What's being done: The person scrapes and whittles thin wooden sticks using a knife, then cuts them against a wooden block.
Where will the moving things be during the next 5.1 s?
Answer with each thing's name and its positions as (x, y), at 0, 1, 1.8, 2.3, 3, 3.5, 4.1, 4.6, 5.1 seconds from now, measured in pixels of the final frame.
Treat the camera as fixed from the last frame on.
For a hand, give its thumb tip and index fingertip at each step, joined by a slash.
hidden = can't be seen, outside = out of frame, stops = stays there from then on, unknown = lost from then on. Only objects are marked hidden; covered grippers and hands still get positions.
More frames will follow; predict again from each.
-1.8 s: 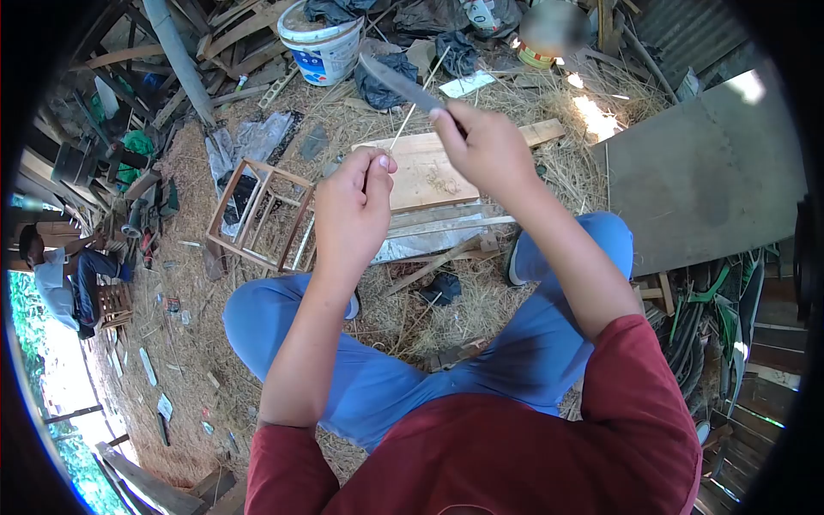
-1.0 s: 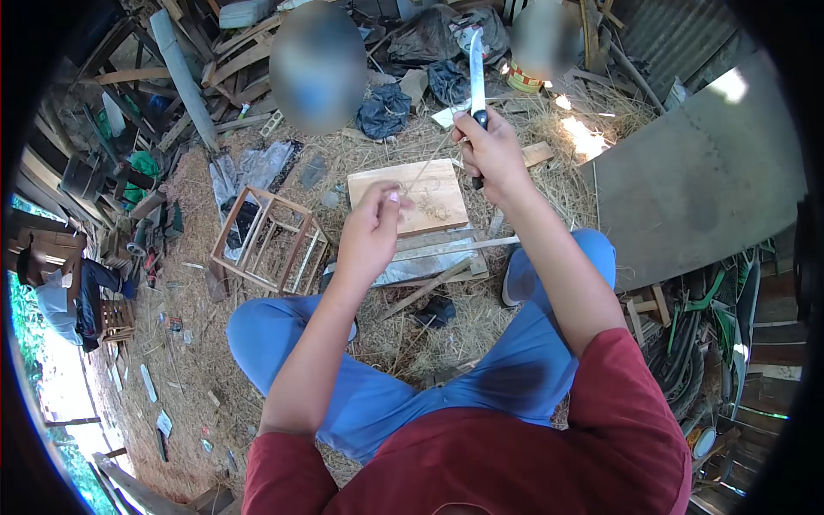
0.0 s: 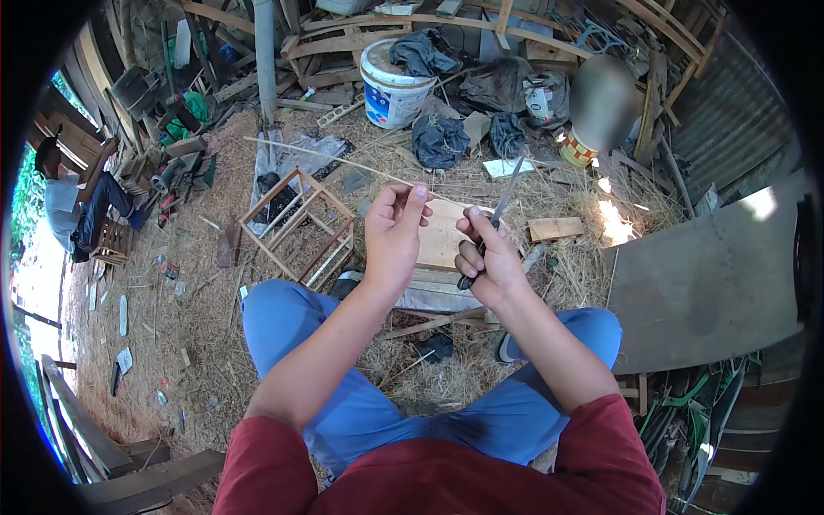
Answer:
black-handled knife: (497, 214) (462, 221) (424, 264) (423, 262) (425, 262) (429, 259) (427, 264) (421, 274) (426, 269)
thin wooden stick: (367, 169) (425, 225) (437, 234) (438, 235) (437, 239) (429, 253) (441, 240) (433, 248) (442, 240)
left hand: (419, 188)/(424, 190) (413, 248)/(417, 253) (416, 266)/(416, 272) (418, 265)/(415, 271) (417, 271)/(416, 273) (413, 284)/(409, 289) (420, 272)/(416, 278) (414, 286)/(411, 290) (419, 275)/(417, 281)
right hand: (476, 210)/(473, 219) (464, 223)/(462, 233) (432, 273)/(446, 277) (432, 271)/(445, 279) (432, 272)/(445, 285) (436, 270)/(447, 282) (434, 274)/(446, 284) (429, 284)/(441, 291) (435, 276)/(448, 283)

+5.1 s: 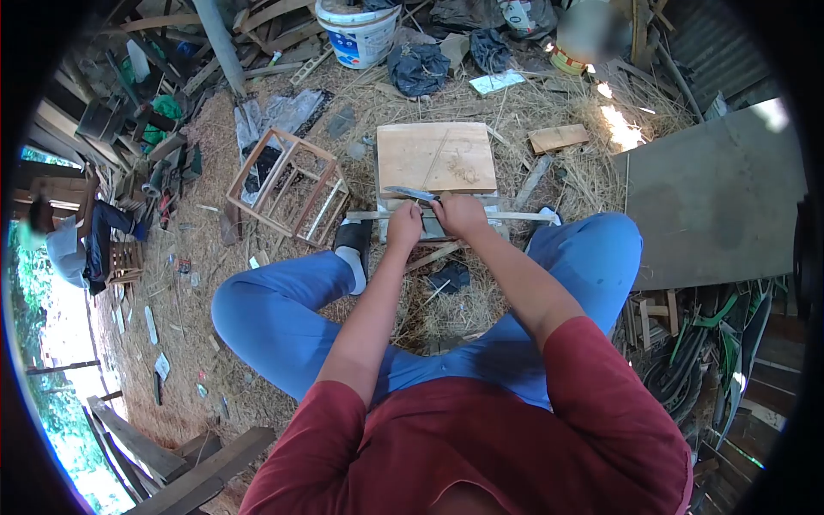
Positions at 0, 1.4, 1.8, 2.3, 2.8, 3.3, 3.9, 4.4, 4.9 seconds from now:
black-handled knife: (421, 196) (434, 188) (437, 185) (425, 205) (424, 195) (414, 207) (438, 180) (431, 194) (462, 180)
thin wooden stick: (433, 164) (437, 172) (440, 173) (429, 186) (420, 178) (419, 180) (423, 181) (421, 188) (417, 188)
left hand: (415, 203)/(416, 210) (418, 207)/(416, 215) (418, 210)/(415, 217) (406, 222)/(405, 227) (402, 212)/(400, 218) (398, 218)/(395, 224) (400, 211)/(397, 217) (394, 218)/(391, 223) (389, 220)/(385, 226)
right hand: (431, 202)/(448, 207) (440, 197)/(455, 205) (444, 198)/(459, 206) (436, 207)/(455, 213) (432, 205)/(449, 209) (423, 211)/(440, 216) (442, 191)/(457, 203) (439, 205)/(455, 215) (455, 195)/(468, 208)

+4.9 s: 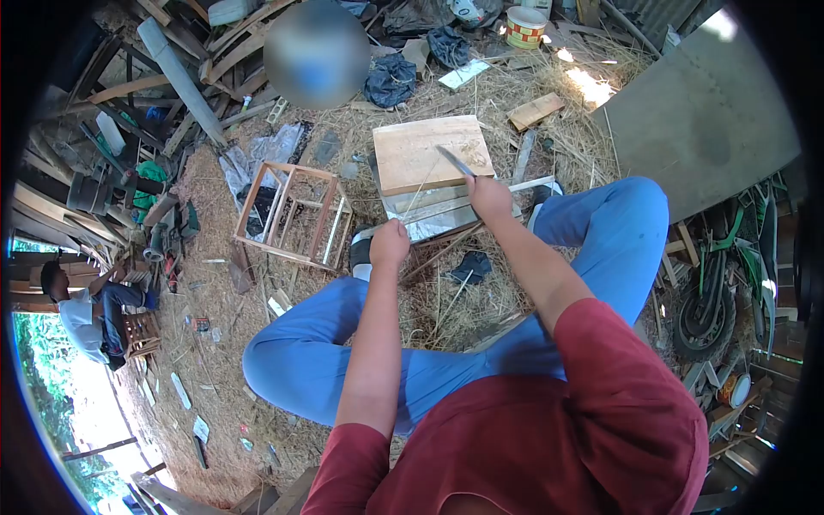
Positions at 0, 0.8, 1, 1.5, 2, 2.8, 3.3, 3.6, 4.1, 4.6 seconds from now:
black-handled knife: (461, 167) (431, 183) (436, 177) (433, 187) (432, 194) (453, 174) (439, 191) (439, 186) (433, 192) (433, 197)
thin wooden stick: (421, 185) (431, 154) (432, 156) (431, 158) (430, 170) (423, 187) (426, 165) (429, 151) (429, 157) (427, 163)
left hand: (401, 222)/(399, 230) (419, 189)/(420, 194) (418, 191)/(418, 193) (416, 195)/(418, 197) (412, 205)/(412, 210) (408, 223)/(408, 226) (411, 203)/(409, 206) (419, 189)/(419, 193) (417, 193)/(417, 198) (414, 205)/(412, 208)
right hand: (458, 183)/(473, 193) (440, 192)/(457, 199) (444, 190)/(461, 198) (442, 194)/(459, 200) (447, 190)/(465, 199) (469, 178)/(483, 187) (448, 197)/(466, 205) stops

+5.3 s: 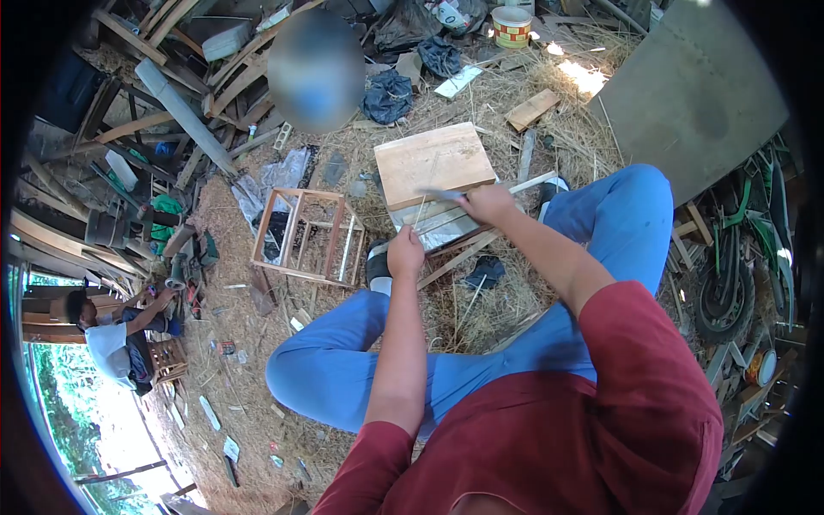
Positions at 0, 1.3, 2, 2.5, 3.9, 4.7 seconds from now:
black-handled knife: (449, 196) (450, 187) (449, 185) (461, 171) (453, 12) (445, 18)
thin wooden stick: (424, 196) (421, 205) (415, 208) (420, 202) (428, 82) (431, 81)
left hand: (412, 230)/(412, 233) (411, 235)/(411, 232) (407, 235)/(408, 233) (403, 239)/(402, 237) (426, 94)/(439, 99) (427, 94)/(442, 101)
right hand: (459, 195)/(476, 202) (460, 194)/(478, 198) (453, 198)/(473, 205) (467, 178)/(483, 188) (457, 29)/(445, 49) (454, 39)/(448, 62)

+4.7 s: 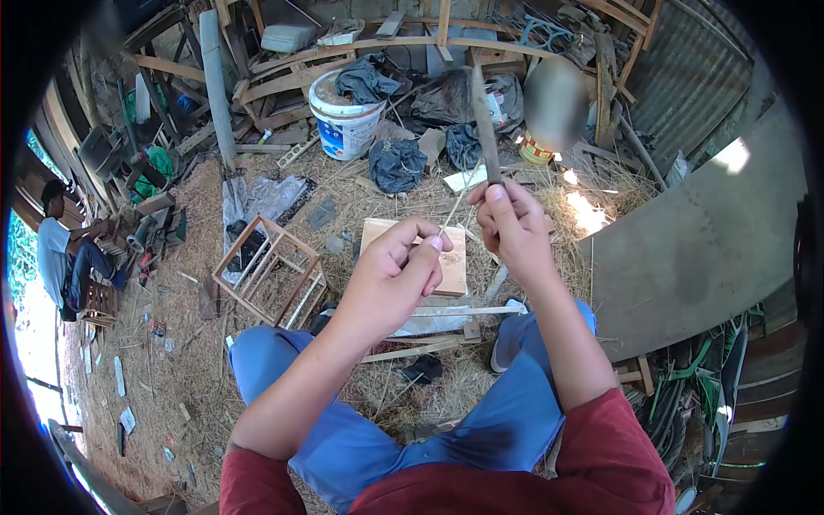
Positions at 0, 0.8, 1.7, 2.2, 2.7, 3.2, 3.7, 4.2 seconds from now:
black-handled knife: (491, 157) (496, 161) (466, 173) (452, 178) (440, 183) (444, 185) (432, 186) (428, 191)
thin wooden stick: (447, 221) (434, 246) (435, 229) (431, 237) (419, 238) (412, 232) (408, 229) (404, 231)
left hand: (438, 238)/(448, 249) (429, 238)/(445, 254) (432, 234)/(447, 240) (425, 242)/(439, 250) (412, 244)/(423, 252) (403, 241)/(412, 247) (397, 239)/(404, 245) (396, 240)/(407, 247)
right hand: (488, 186)/(471, 203) (461, 197)/(465, 204) (479, 193)/(477, 195) (465, 201)/(470, 201) (453, 208)/(457, 208) (452, 207)/(454, 212) (438, 216)/(440, 216) (439, 210)/(443, 212)

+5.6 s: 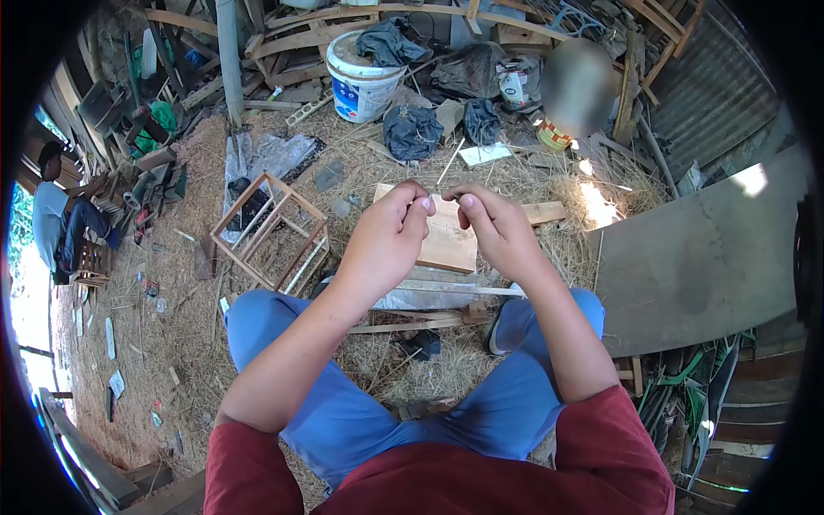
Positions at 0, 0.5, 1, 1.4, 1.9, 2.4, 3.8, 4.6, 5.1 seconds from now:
black-handled knife: (435, 194) (432, 198) (440, 190) (519, 146) (460, 177) (457, 186) (441, 201) (535, 135) (494, 160)
thin wooden stick: (438, 182) (436, 185) (444, 177) (436, 201) (438, 204) (438, 205) (447, 184) (459, 221) (455, 207)
left hand: (425, 204)/(430, 212) (423, 207)/(431, 214) (426, 206)/(436, 216) (430, 214)/(439, 219) (431, 215)/(441, 220) (434, 217)/(445, 224) (438, 209)/(450, 216) (454, 240)/(462, 247) (451, 217)/(462, 230)
right hand: (464, 199)/(455, 202) (449, 215)/(453, 206) (458, 207)/(469, 195) (520, 165)/(523, 165) (474, 191)/(481, 188) (471, 199)/(478, 193) (461, 217)/(470, 203) (542, 153)/(524, 172) (487, 186)/(488, 193)

